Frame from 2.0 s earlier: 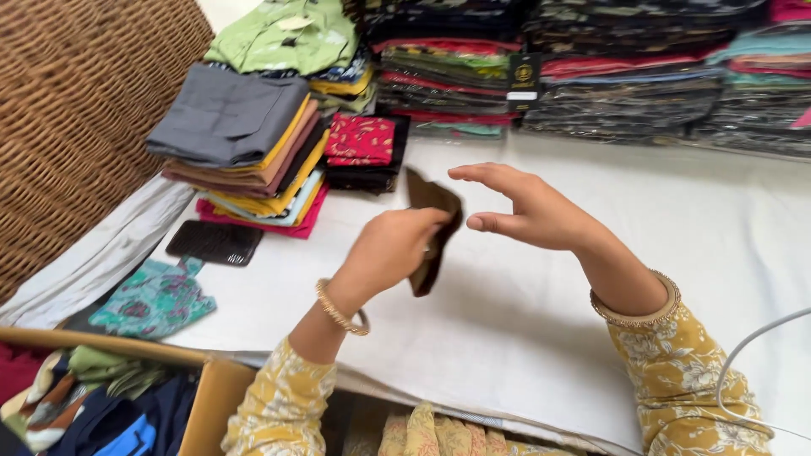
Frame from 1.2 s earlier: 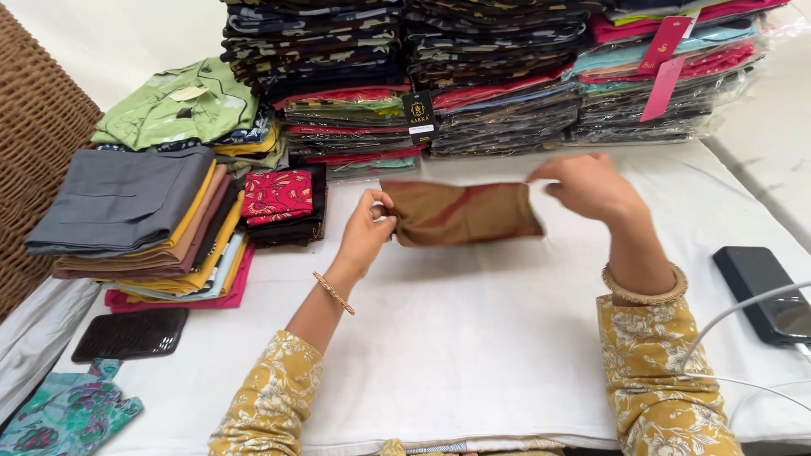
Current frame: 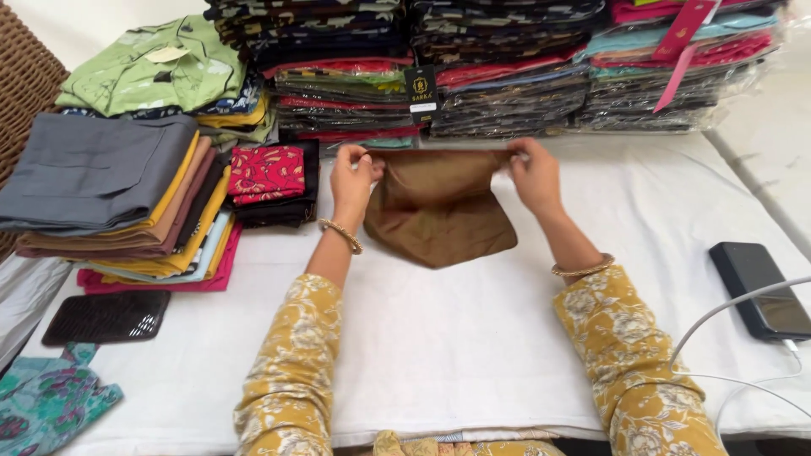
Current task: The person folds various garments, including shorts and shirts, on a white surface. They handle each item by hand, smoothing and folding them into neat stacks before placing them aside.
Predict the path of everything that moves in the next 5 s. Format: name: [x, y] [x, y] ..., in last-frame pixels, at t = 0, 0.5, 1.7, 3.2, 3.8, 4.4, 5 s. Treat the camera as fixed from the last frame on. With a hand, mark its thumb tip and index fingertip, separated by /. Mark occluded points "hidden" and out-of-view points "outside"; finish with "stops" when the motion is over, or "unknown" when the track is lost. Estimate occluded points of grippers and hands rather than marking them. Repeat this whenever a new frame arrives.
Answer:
brown cloth: [438, 205] [432, 198] [454, 239] [415, 232] [414, 216] [281, 162] [290, 159]
left hand: [376, 159]/[369, 153] [444, 247]/[447, 214] [373, 236]/[385, 237] [360, 180]/[372, 201] [400, 207]/[384, 205] [248, 168]/[223, 132] [304, 169]/[284, 145]
right hand: [508, 167]/[504, 153] [464, 214]/[461, 190] [539, 247]/[526, 239] [395, 200]/[398, 181] [448, 187]/[448, 181] [444, 198]/[444, 190] [445, 196]/[443, 193]

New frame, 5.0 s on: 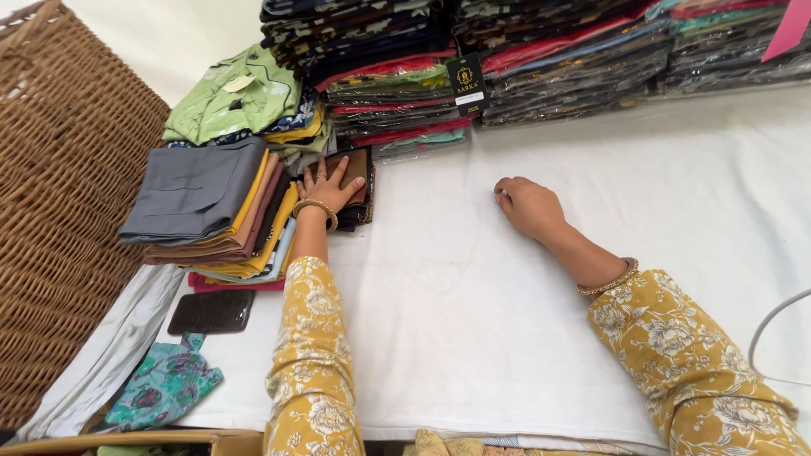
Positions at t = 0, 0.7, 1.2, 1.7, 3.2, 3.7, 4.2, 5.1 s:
teal floral cloth: [165, 384] [173, 381] [268, 298] [471, 270] [538, 271] [535, 239] [535, 236] [547, 244]
left hand: [361, 180]/[344, 160] [176, 370]/[154, 346] [209, 349]/[217, 334] [477, 176]/[482, 168] [439, 184]/[440, 176] [492, 208]/[500, 188] [468, 240]/[468, 222] [458, 230]/[464, 231]
right hand: [499, 197]/[498, 194] [551, 135]/[547, 133] [656, 92]/[640, 95] [504, 217]/[493, 157] [603, 166]/[597, 153] [559, 188]/[551, 170] [587, 221]/[571, 186] [651, 233]/[636, 222]

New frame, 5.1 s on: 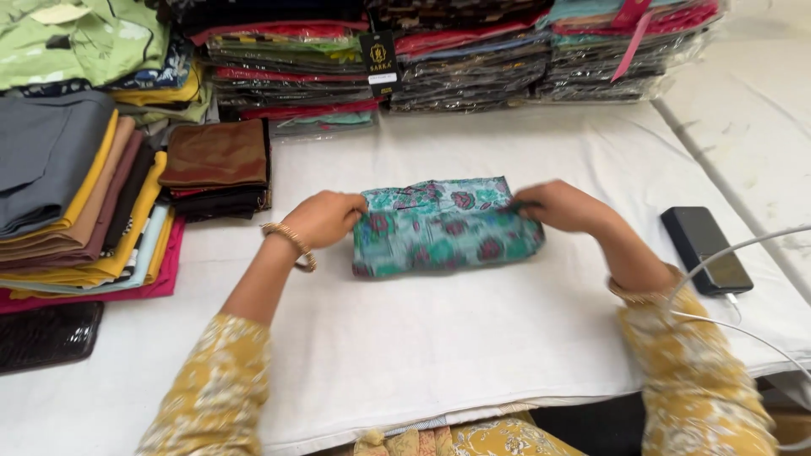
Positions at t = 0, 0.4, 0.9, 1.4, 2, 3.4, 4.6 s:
teal floral cloth: [444, 228] [437, 222] [431, 203] [412, 205] [374, 210] [222, 51] [275, 135]
left hand: [358, 217]/[363, 219] [371, 206]/[356, 193] [363, 184]/[349, 164] [386, 180]/[385, 168] [360, 168]/[337, 165] [151, 99]/[172, 58] [268, 159]/[252, 139]
right hand: [522, 216]/[509, 207] [493, 193]/[501, 177] [495, 173]/[508, 151] [447, 167]/[441, 142] [429, 150]/[423, 143] [443, 169]/[440, 170] [446, 170]/[442, 171]

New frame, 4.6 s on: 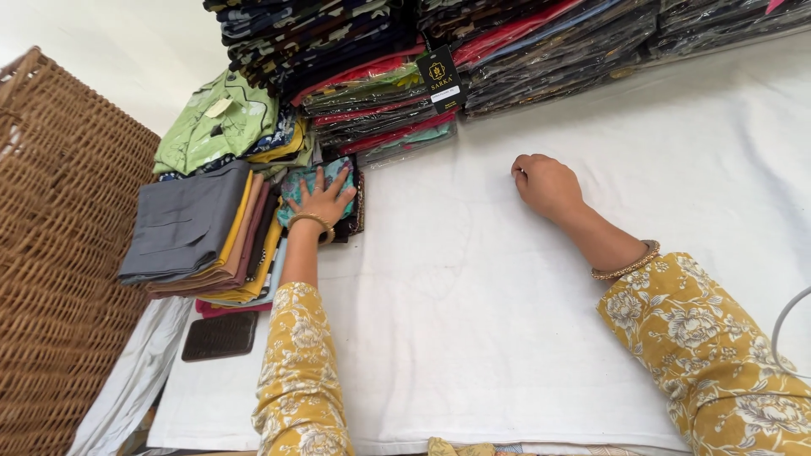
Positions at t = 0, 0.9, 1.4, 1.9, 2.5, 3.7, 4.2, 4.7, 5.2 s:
teal floral cloth: [317, 190] [266, 208] stops
purple and white striped shirt: hidden hidden hidden hidden [437, 167] [443, 196] [453, 275] [469, 342] [470, 258]
right hand: [520, 174]/[518, 175] [587, 277]/[534, 227] [710, 183]/[685, 104] [593, 189]/[573, 116] [580, 99]/[572, 93] [641, 58]/[640, 26] [468, 263]/[451, 211] [482, 294]/[446, 257] [612, 186]/[590, 151]

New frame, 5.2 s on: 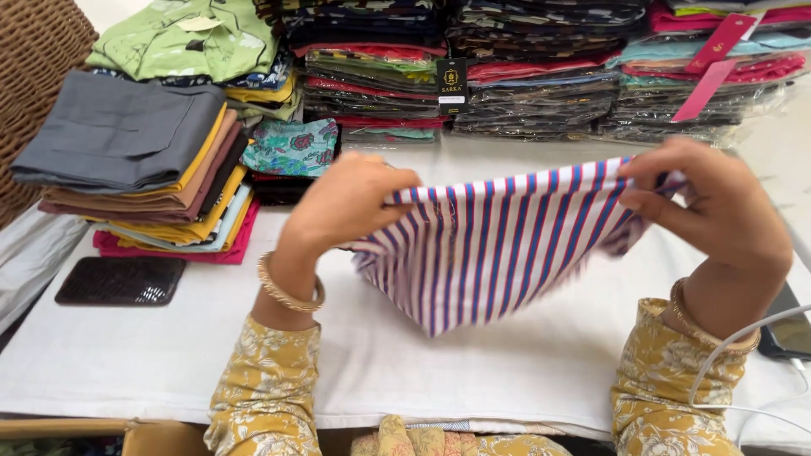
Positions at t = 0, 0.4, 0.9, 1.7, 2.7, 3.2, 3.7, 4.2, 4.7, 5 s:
purple and white striped shirt: [494, 243] [480, 210] [498, 213] [483, 270] [490, 247] [487, 239] [478, 241] [484, 243] [484, 244] [484, 253]
left hand: [412, 210]/[416, 193] [392, 150]/[389, 129] [417, 247]/[428, 228] [397, 199]/[402, 180] [398, 331]/[406, 301] [400, 245]/[402, 224] [403, 272]/[413, 250] [428, 240]/[425, 223] [397, 187]/[391, 177] [387, 193]/[394, 186]
right hand: [628, 206]/[626, 173] [574, 146]/[566, 125] [604, 223]/[598, 207] [559, 213]/[559, 204] [586, 332]/[575, 308] [586, 263]/[581, 258] [569, 271]/[561, 253] [550, 243]/[558, 213] [557, 210]/[554, 197] [570, 218]/[567, 211]

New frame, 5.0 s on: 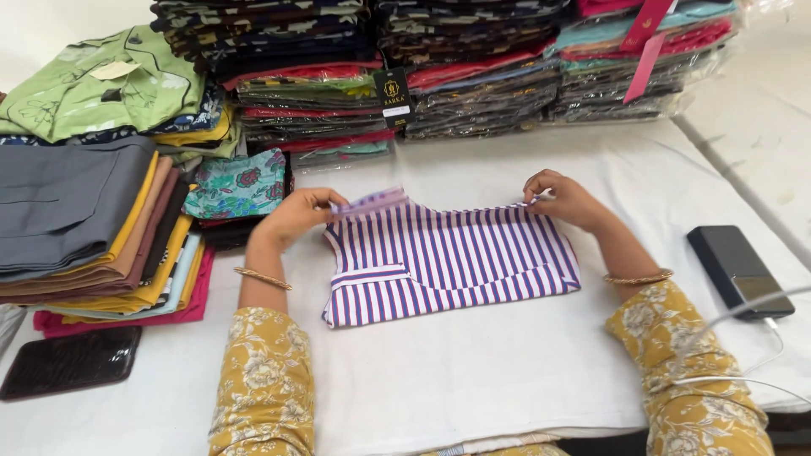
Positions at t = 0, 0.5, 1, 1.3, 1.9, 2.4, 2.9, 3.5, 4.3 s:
purple and white striped shirt: [450, 260] [446, 269] [444, 262] [454, 260] [449, 261] [451, 255] [439, 248] [394, 252] [386, 220]
left hand: [340, 214]/[347, 205] [374, 249]/[386, 234] [346, 210]/[345, 211] [428, 227]/[430, 216] [354, 213]/[348, 203] [426, 225]/[425, 215] [559, 274]/[567, 264] [350, 279]/[349, 269] [337, 236]/[323, 226]
right hand: [530, 210]/[526, 203] [471, 241]/[461, 224] [505, 212]/[499, 206] [466, 244]/[455, 214] [520, 196]/[523, 192] [525, 204]/[525, 201] [520, 197]/[524, 188] [359, 193]/[354, 183] [391, 169]/[385, 153]

